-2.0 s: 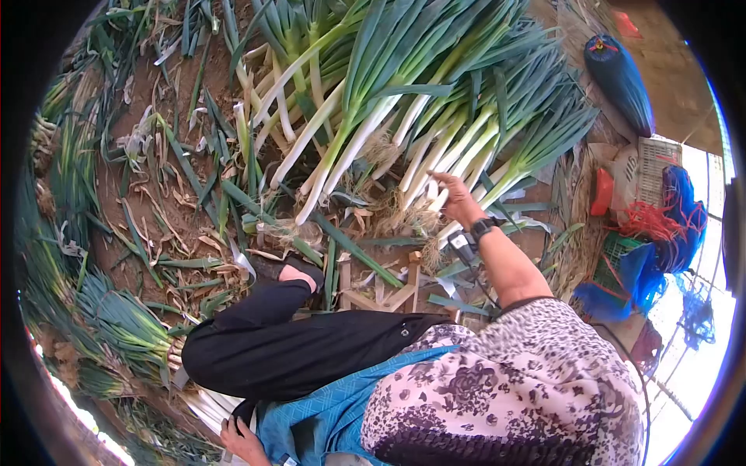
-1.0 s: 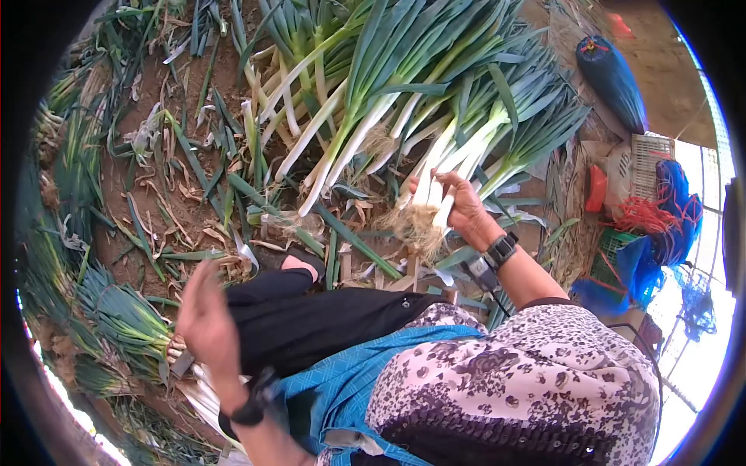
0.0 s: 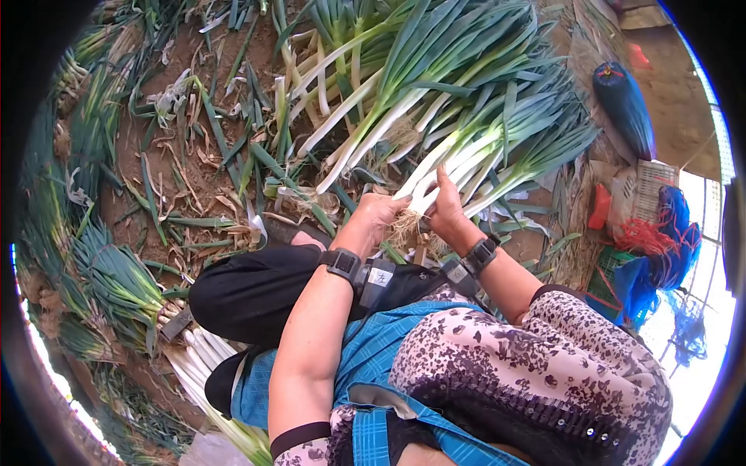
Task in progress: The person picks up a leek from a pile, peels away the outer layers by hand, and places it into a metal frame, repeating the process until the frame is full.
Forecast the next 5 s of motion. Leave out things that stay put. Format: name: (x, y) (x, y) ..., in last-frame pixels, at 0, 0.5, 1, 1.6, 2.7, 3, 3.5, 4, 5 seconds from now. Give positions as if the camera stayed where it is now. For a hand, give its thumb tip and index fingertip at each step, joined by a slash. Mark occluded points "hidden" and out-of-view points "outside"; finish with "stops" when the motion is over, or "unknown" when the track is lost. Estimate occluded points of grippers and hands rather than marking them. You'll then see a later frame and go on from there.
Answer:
bunch of leeks: (476, 143) (478, 146) (487, 125) (472, 202) hidden hidden (219, 453) (208, 456) (217, 441)
left hand: (409, 197)/(410, 204) (407, 201)/(411, 202) (397, 221)/(397, 216) (191, 285)/(178, 274) unknown
right hand: (442, 166)/(423, 175) (430, 163)/(420, 170) (408, 221)/(378, 191) (218, 205)/(233, 193) unknown

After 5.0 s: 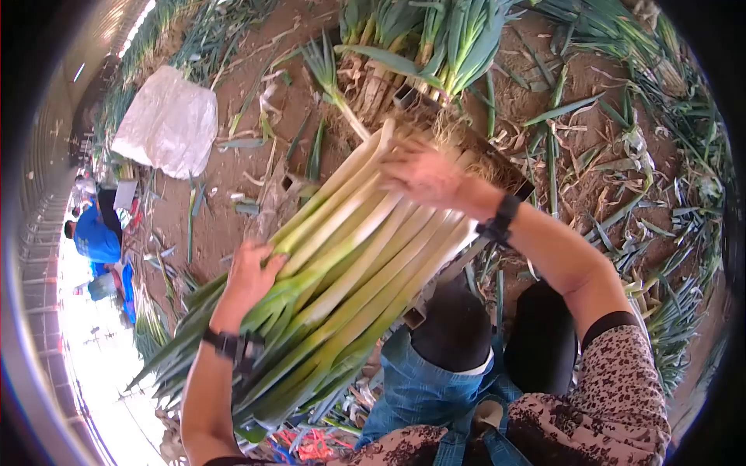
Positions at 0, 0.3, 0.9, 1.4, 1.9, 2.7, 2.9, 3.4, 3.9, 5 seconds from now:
bunch of leeks: (297, 240) (297, 247) (314, 230) (331, 224) (279, 250) (268, 266) (271, 263) (297, 239) (298, 236) (312, 238)
left hand: (283, 258)/(272, 246) (296, 246)/(286, 231) (311, 247)/(296, 245) (351, 200)/(337, 198) (259, 265)/(241, 257) (272, 285)/(252, 273) (268, 283)/(267, 300) (285, 242)/(274, 234) (304, 246)/(285, 230) (329, 294)/(289, 225)
right hand: (385, 184)/(386, 171) (420, 170)/(407, 161) (395, 202)/(384, 186) (401, 197)/(393, 178) (375, 169)/(372, 156) (381, 175)/(378, 160) (385, 179)/(380, 164) (378, 175)/(380, 161) (375, 173)/(376, 157) (374, 235)/(373, 216)

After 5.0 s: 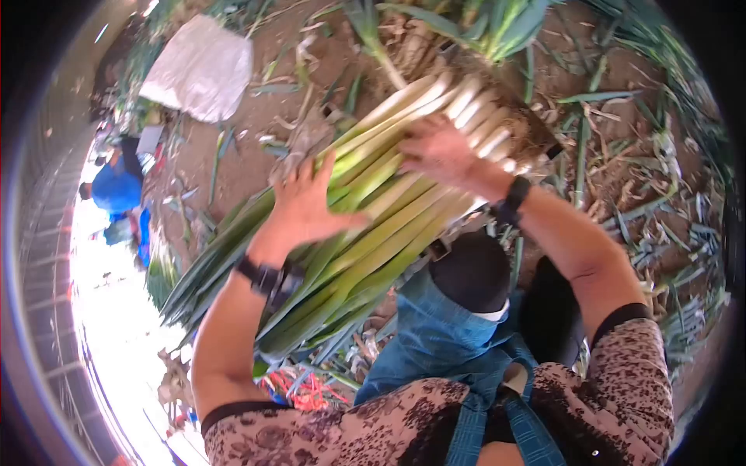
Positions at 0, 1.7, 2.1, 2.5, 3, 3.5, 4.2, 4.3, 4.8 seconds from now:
single leek: hidden (558, 400) (557, 381) (595, 404) (625, 410) (686, 359) (638, 417) (631, 402) outside
left hand: (356, 221)/(325, 149) (487, 282)/(487, 237) (543, 300)/(548, 278) (618, 387)/(648, 378) (653, 302)/(649, 289) unknown
right hand: (407, 170)/(408, 152) (553, 380)/(552, 381) (557, 375)/(559, 372) (601, 384)/(599, 382) (625, 401)/(626, 396) (636, 335)/(646, 330) (608, 377)/(628, 374) (603, 368)/(622, 358) (572, 287)/(578, 269)

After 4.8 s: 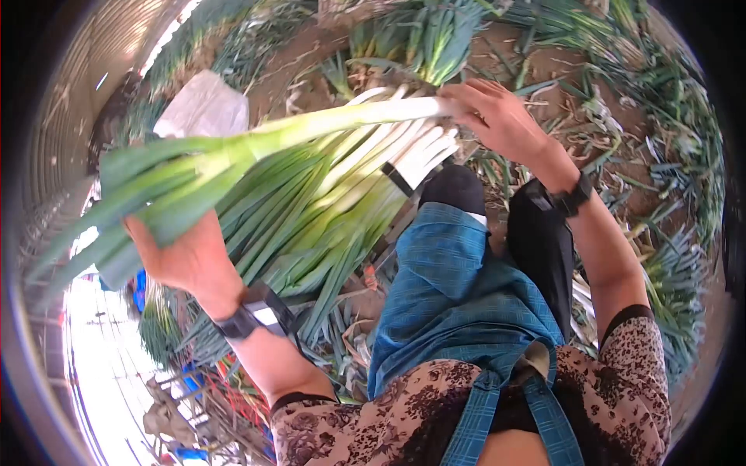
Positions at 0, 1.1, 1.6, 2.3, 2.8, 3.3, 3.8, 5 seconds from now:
single leek: (256, 143) (263, 160) (264, 140) (276, 149) (272, 156) (270, 168) (287, 150) (295, 146)
left hand: (127, 218)/(138, 165) (252, 183)/(242, 179) (293, 150)/(281, 134) (307, 159)/(298, 153) (266, 158)/(254, 158) (220, 214)/(217, 227) (273, 166)/(269, 167) (285, 159)/(278, 157)
right hand: (463, 116)/(448, 91) (392, 93)/(378, 84) (348, 85)/(336, 79) (357, 97)/(344, 92) (361, 103)/(343, 100) (364, 102)/(346, 101) (358, 101)/(351, 97) (346, 116)/(342, 105)

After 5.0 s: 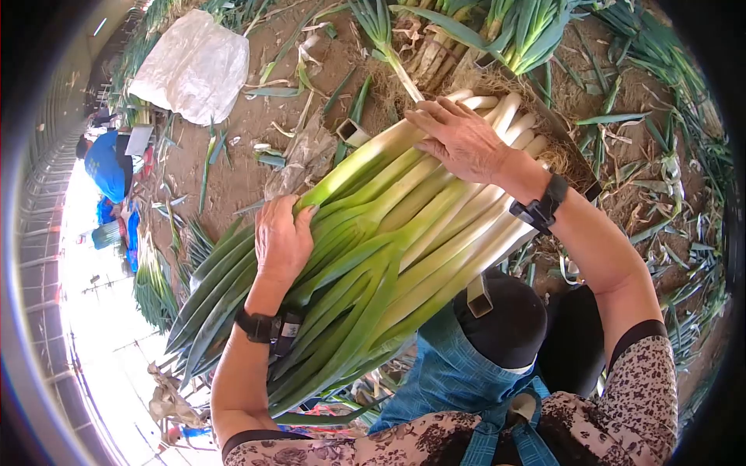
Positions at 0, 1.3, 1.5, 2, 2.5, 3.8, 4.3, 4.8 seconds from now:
left hand: (310, 208)/(297, 199) (388, 236)/(371, 190) (387, 242)/(390, 201) (393, 235)/(392, 193) (397, 229)/(379, 179) (412, 315)/(402, 276) (602, 370)/(612, 349) (576, 379)/(577, 354)
right hand: (419, 146)/(413, 119) (465, 175)/(459, 166) (462, 185)/(468, 172) (467, 172)/(457, 141) (444, 151)/(443, 118) (536, 390)/(536, 391) (523, 416)/(534, 413) (539, 407)/(534, 408)

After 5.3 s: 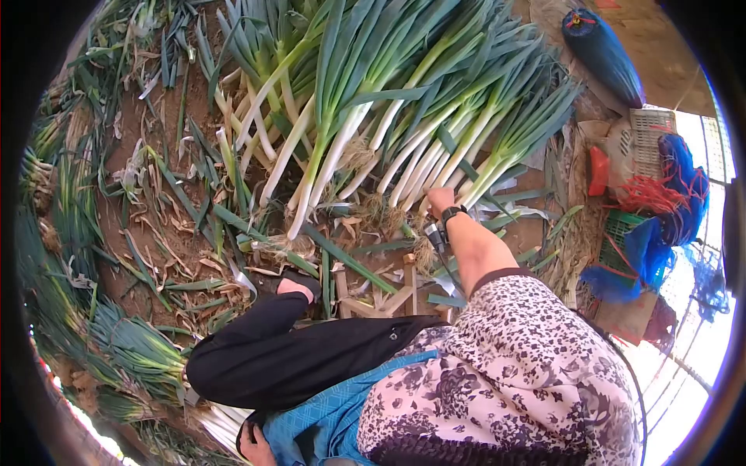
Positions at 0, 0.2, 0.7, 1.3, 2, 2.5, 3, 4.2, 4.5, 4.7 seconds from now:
single leek: (480, 126) (467, 123) (328, 249) (183, 275) (169, 360) (176, 391) (182, 401) hidden outside outside
left hand: (254, 427)/(249, 421) (223, 425)/(216, 422) (208, 309)/(203, 295) (161, 349)/(166, 327) (182, 364)/(175, 350) (168, 394)/(165, 382) (171, 405)/(162, 394) outside outside outside
right hand: (429, 205)/(429, 197) (392, 191)/(390, 192) (238, 306)/(248, 298) (139, 290)/(182, 303) (169, 385)/(164, 367) (207, 400)/(164, 368) (199, 379)/(165, 393) (175, 381)/(167, 375) (198, 447)/(195, 444) (208, 447)/(206, 446)

